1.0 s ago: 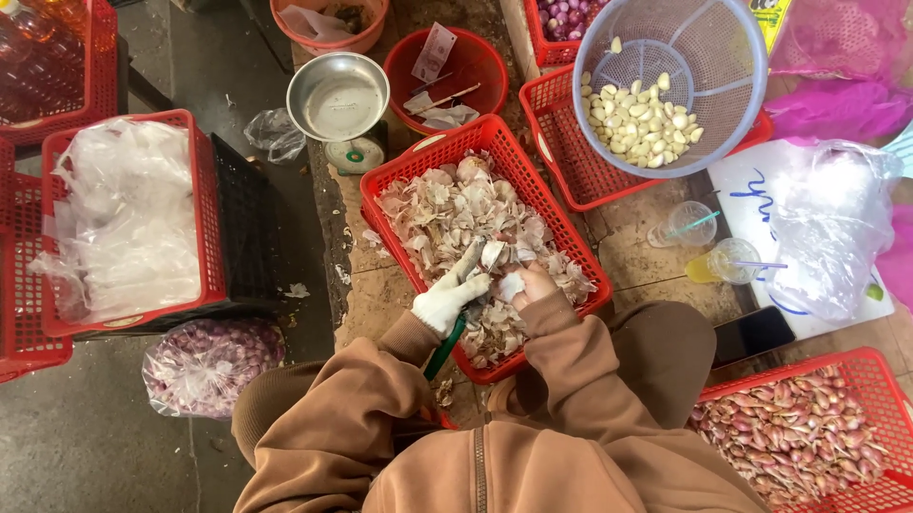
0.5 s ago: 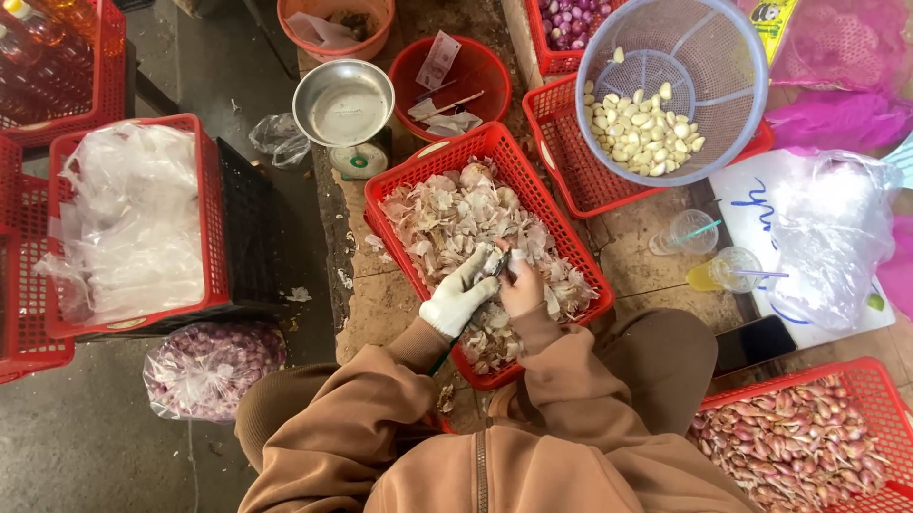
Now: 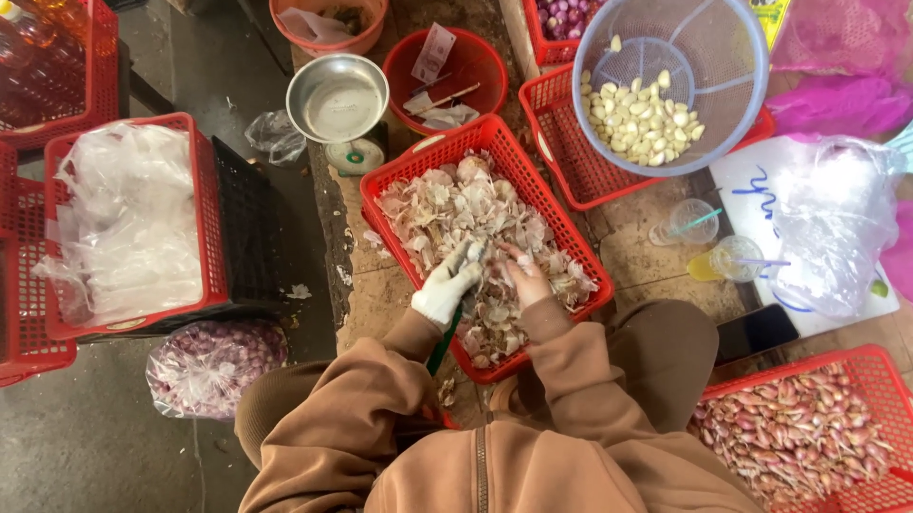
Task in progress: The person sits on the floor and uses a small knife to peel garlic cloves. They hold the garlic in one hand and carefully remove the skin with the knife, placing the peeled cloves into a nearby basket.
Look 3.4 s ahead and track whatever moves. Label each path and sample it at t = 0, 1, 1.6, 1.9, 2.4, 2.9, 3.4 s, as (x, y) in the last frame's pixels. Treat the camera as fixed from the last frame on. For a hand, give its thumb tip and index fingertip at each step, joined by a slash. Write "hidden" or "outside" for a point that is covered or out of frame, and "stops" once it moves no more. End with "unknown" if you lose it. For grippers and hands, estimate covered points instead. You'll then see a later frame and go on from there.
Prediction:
small knife with green handle: (455, 313) (455, 311) (457, 308) (471, 298) (466, 313) (464, 308) (471, 305)
garlic clove: (475, 252) (508, 270) (512, 264) (512, 267) (507, 266) (495, 262) (510, 260)
left hand: (481, 266)/(469, 239) (491, 270)/(471, 235) (490, 266)/(471, 228) (499, 294)/(497, 250) (488, 267)/(492, 250) (479, 262)/(481, 241) (500, 285)/(497, 246)
right hand: (499, 260)/(502, 245) (514, 270)/(516, 265) (523, 255)/(515, 252) (518, 260)/(518, 261) (508, 260)/(510, 253) (499, 261)/(496, 252) (511, 254)/(505, 239)

